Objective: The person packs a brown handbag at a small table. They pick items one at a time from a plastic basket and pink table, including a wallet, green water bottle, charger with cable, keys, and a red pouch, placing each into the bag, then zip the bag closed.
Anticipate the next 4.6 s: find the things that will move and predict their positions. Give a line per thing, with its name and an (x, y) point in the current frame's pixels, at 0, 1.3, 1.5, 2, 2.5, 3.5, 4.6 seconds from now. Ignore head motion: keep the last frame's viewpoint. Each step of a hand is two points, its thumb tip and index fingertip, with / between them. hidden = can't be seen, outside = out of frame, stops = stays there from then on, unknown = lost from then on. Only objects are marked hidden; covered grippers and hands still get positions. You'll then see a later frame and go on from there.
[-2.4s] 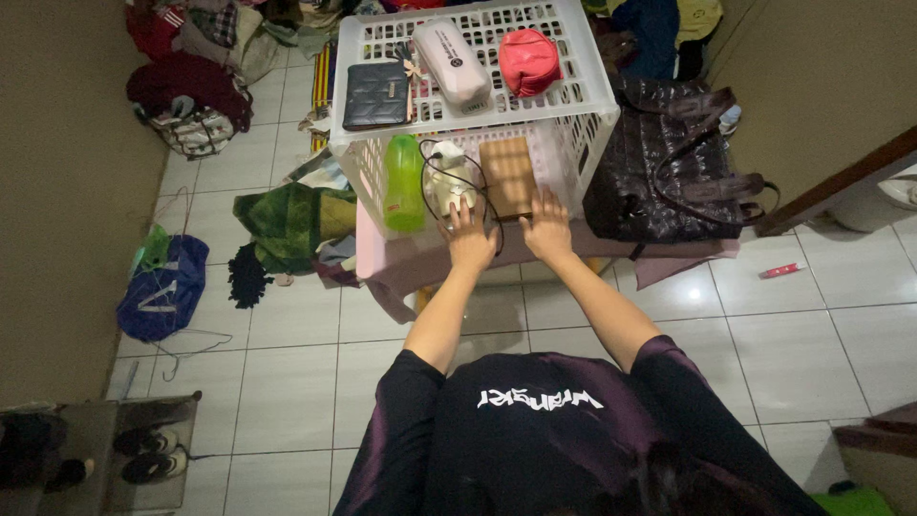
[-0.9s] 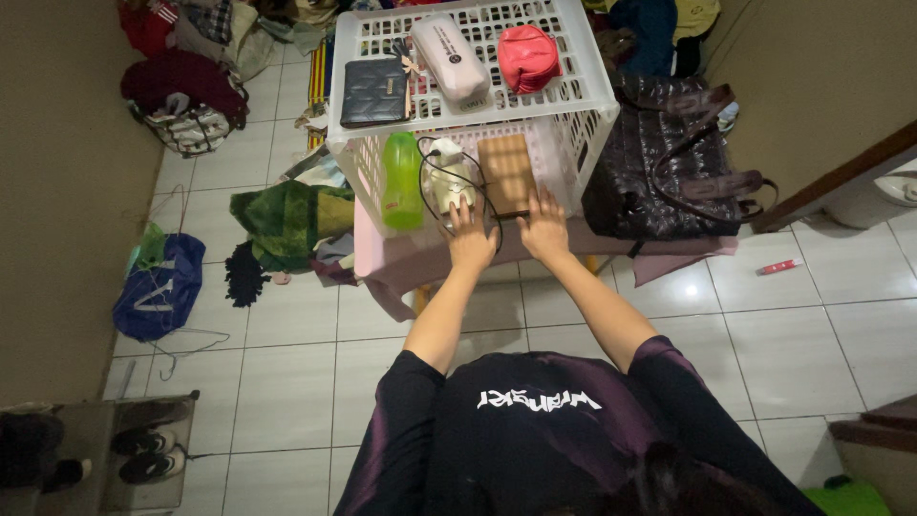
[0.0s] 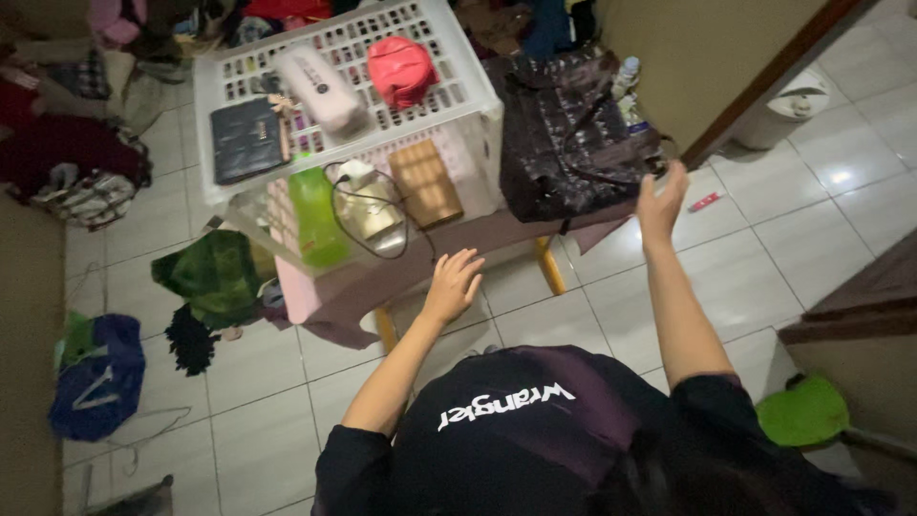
dark brown quilted handbag: (570, 136) (680, 176) (619, 279) (486, 336) (354, 374) (354, 335) (357, 342)
red pouch: (401, 70) (401, 70) (401, 70) hidden hidden (376, 46) (361, 350)
pale pink pencil case: (319, 89) (319, 89) (319, 89) (319, 89) (319, 89) (319, 89) (256, 98)
left hand: (479, 279)/(481, 261) (519, 261)/(522, 233) (503, 251)/(508, 236) (459, 309)/(474, 331) (358, 380)/(354, 364) (300, 338)/(312, 314) (299, 348)/(309, 327)
right hand: (644, 174)/(669, 159) (908, 67)/(849, 80) (740, 154)/(711, 170) (463, 384)/(444, 387) (407, 370)/(397, 363) (382, 62)/(385, 42) (279, 120)/(270, 66)

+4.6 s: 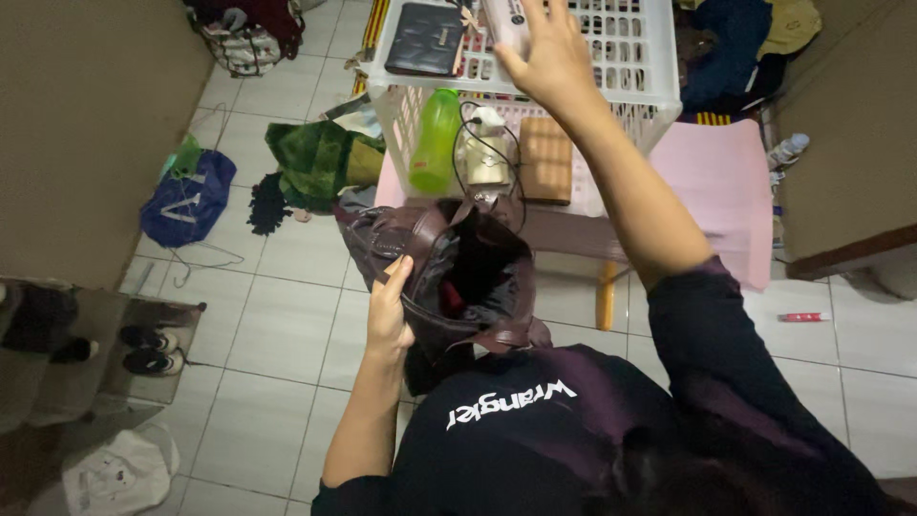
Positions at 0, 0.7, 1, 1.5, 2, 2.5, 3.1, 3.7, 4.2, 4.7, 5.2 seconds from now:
dark brown quilted handbag: (447, 284) (417, 274) (411, 268) (410, 272) (412, 276) (412, 283) (433, 279) (438, 284) (440, 283) (438, 289) (427, 289)
pale pink pencil case: (506, 24) (534, 82) (461, 269) (445, 280) (427, 292) (427, 292) hidden hidden hidden hidden hidden
black quilted wallet: (426, 40) (426, 40) (426, 40) (426, 40) (432, 19) hidden hidden hidden hidden hidden hidden
long tan wallet: (546, 159) (546, 159) (546, 159) (546, 159) (546, 159) (546, 159) (546, 159) (535, 148) (534, 143) (516, 212) (435, 292)
left hand: (407, 261)/(423, 248) (392, 244)/(409, 231) (395, 246)/(413, 233) (386, 252)/(403, 237) (385, 256)/(403, 243) (385, 258)/(402, 245) (413, 264)/(430, 251) (409, 264)/(423, 250) (409, 263)/(424, 251) (405, 261)/(420, 248) (409, 276)/(422, 261)
right hand: (498, 55)/(520, 3) (570, 130)/(577, 73) (481, 284)/(478, 250) (444, 149)/(445, 139) (397, 54)/(432, 10) unknown

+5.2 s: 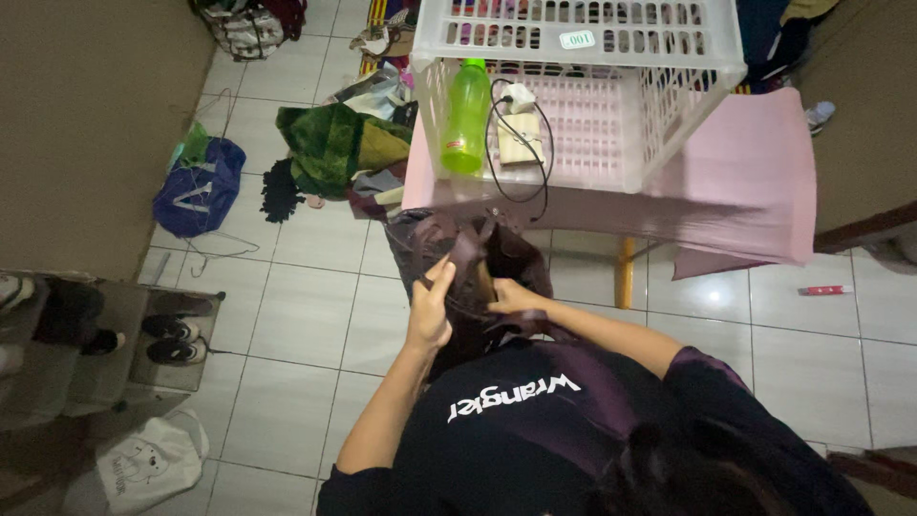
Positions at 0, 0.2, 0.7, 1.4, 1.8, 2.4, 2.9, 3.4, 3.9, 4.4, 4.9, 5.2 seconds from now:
dark brown quilted handbag: (470, 280) (473, 273) (450, 276) (444, 287) (452, 284) (458, 297) (453, 298) (447, 308) (480, 301) (456, 294) (453, 290) (452, 287)
long tan wallet: (484, 284) (478, 294) (460, 300) (460, 300) (460, 300) (460, 300) (460, 300) (460, 300) (460, 300) hidden hidden hidden
green water bottle: (466, 118) (466, 118) (466, 118) (458, 114) (548, 195) (494, 311) (466, 315) stops
white charger with black cable: (519, 96) (519, 96) (519, 96) (519, 96) (519, 96) (519, 96) (519, 96) (519, 96) (519, 96) (519, 96) (499, 87) (526, 91)
left hand: (451, 267)/(462, 251) (452, 270)/(465, 256) (416, 270)/(429, 254) (407, 275)/(418, 256) (407, 268)/(417, 252) (442, 279)/(442, 258) (419, 297)/(412, 271) (384, 340)/(351, 326) (426, 305)/(419, 279) (419, 288)/(442, 287) (423, 293)/(441, 297) (429, 288)/(447, 292)
right hand: (484, 306)/(477, 295) (467, 301)/(463, 291) (476, 135)/(483, 127) (472, 115)/(468, 103) (587, 187)/(551, 179) (459, 290)/(450, 259) (500, 281)/(500, 277) (480, 268)/(472, 268) (500, 247)/(494, 249) (501, 139)/(501, 127) (476, 100)/(493, 76) (517, 77)/(524, 68)

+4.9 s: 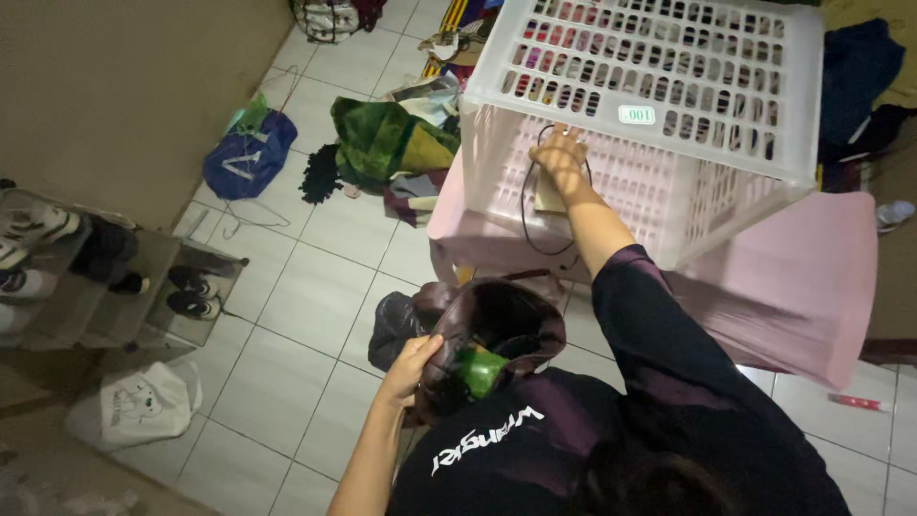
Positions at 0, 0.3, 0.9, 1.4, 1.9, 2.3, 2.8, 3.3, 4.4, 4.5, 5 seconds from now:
dark brown quilted handbag: (470, 341) (470, 338) (516, 344) (532, 352) (529, 350) (526, 356) (510, 356) (529, 353) (495, 340) (496, 343) (503, 343)
white charger with black cable: (560, 135) (588, 144) (681, 190) (596, 364) (567, 366) (545, 368) (539, 359) (562, 347) (525, 342) stops
small cream wallet: (550, 192) (550, 192) (550, 192) (550, 192) (550, 192) (550, 192) (550, 192) (550, 192) (547, 193) (546, 195) (593, 254)
left hand: (439, 338)/(456, 345) (446, 335)/(464, 341) (490, 326)/(507, 332) (514, 323)/(533, 326) (502, 318)/(526, 321) (484, 321)/(511, 318) (483, 324)/(506, 324) (506, 336)/(525, 339) (469, 321)/(488, 323) (471, 321)/(490, 323) (479, 316)/(500, 314)
right hand: (533, 140)/(557, 118) (581, 126)/(591, 116) (692, 207)/(687, 171) (620, 356)/(583, 330) (525, 367)/(534, 351) (636, 332)/(620, 338) (625, 411)/(619, 404) (496, 344)/(490, 345) (549, 182)/(578, 177) (555, 177)/(570, 183) (618, 248)/(607, 227)

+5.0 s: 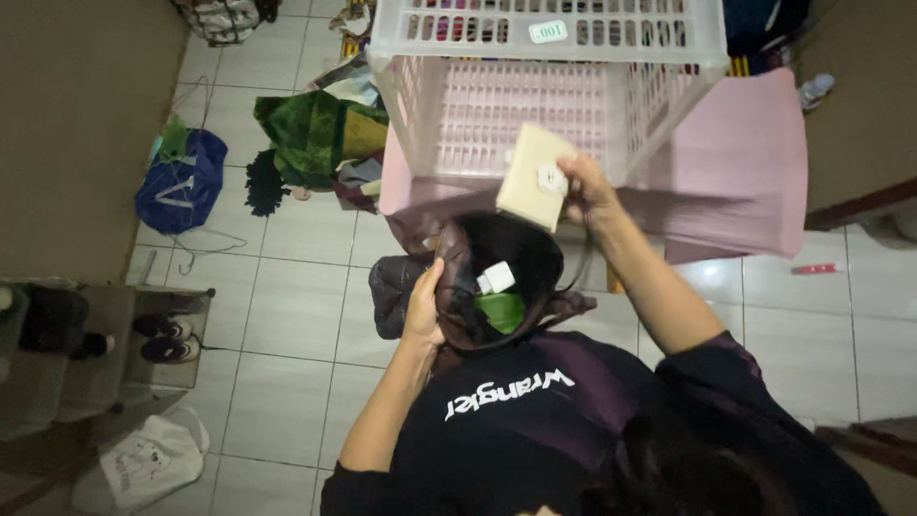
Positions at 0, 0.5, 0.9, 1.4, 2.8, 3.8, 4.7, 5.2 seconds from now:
dark brown quilted handbag: (470, 282) (474, 299) (470, 306) (490, 293) (501, 287) (538, 283) (447, 287) (431, 286)
small cream wallet: (536, 178) (529, 226) (523, 266) (516, 317) hidden (584, 261) (461, 131) (460, 134)
left hand: (440, 262)/(461, 255) (479, 271)/(499, 276) (476, 282)/(495, 292) (455, 259)/(482, 256) (483, 265)/(505, 262) (521, 258)/(543, 256) (411, 270)/(430, 262) (400, 266)/(419, 262)
right hand: (557, 166)/(544, 149) (490, 274)/(487, 263) (484, 298)/(486, 294) (595, 309)/(584, 279) (509, 306)/(506, 295) (543, 277)/(536, 259) (466, 115)/(463, 107) (478, 125)/(473, 128)

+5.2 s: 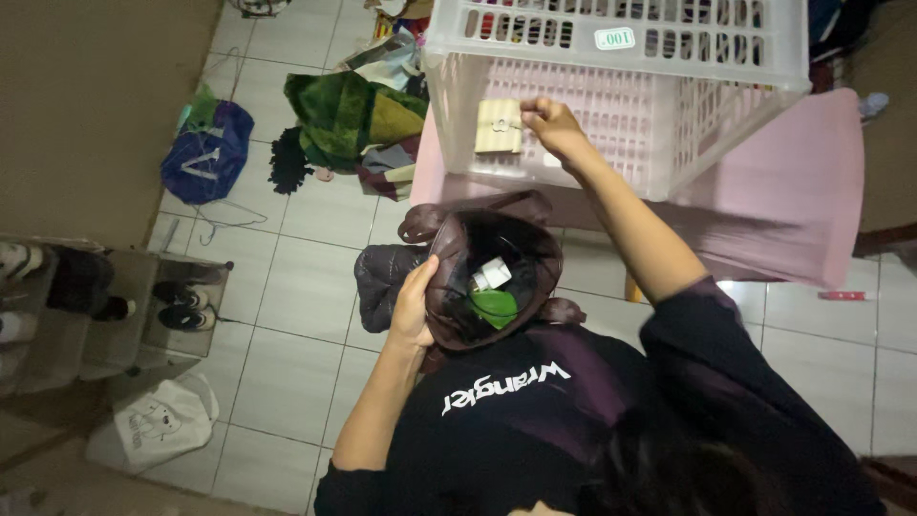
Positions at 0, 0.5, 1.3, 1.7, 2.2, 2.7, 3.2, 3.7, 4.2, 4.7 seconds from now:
dark brown quilted handbag: (463, 281) (500, 283) (529, 288) (522, 282) (533, 288) (528, 289) (515, 281) (522, 282) (519, 277) (511, 273)
green water bottle: (494, 307) (494, 307) (494, 307) (494, 307) (494, 307) (527, 303) (562, 299) (575, 300) (600, 294) (602, 292)
left hand: (433, 257)/(453, 255) (483, 261)/(506, 260) (512, 271)/(535, 268) (504, 257)/(525, 254) (515, 254)/(538, 253) (529, 264)/(549, 268) (475, 244)/(503, 241) (482, 242)/(508, 240) (453, 239)/(481, 236) (485, 260)/(492, 242)
right hand: (521, 118)/(516, 121) (500, 290)/(496, 276) (497, 309)/(486, 295) (506, 322)/(490, 277) (536, 326)/(516, 296) (500, 333)/(488, 304) (554, 321)/(541, 255) (561, 330)/(550, 261) (602, 314)/(571, 245) (604, 315)/(576, 245)

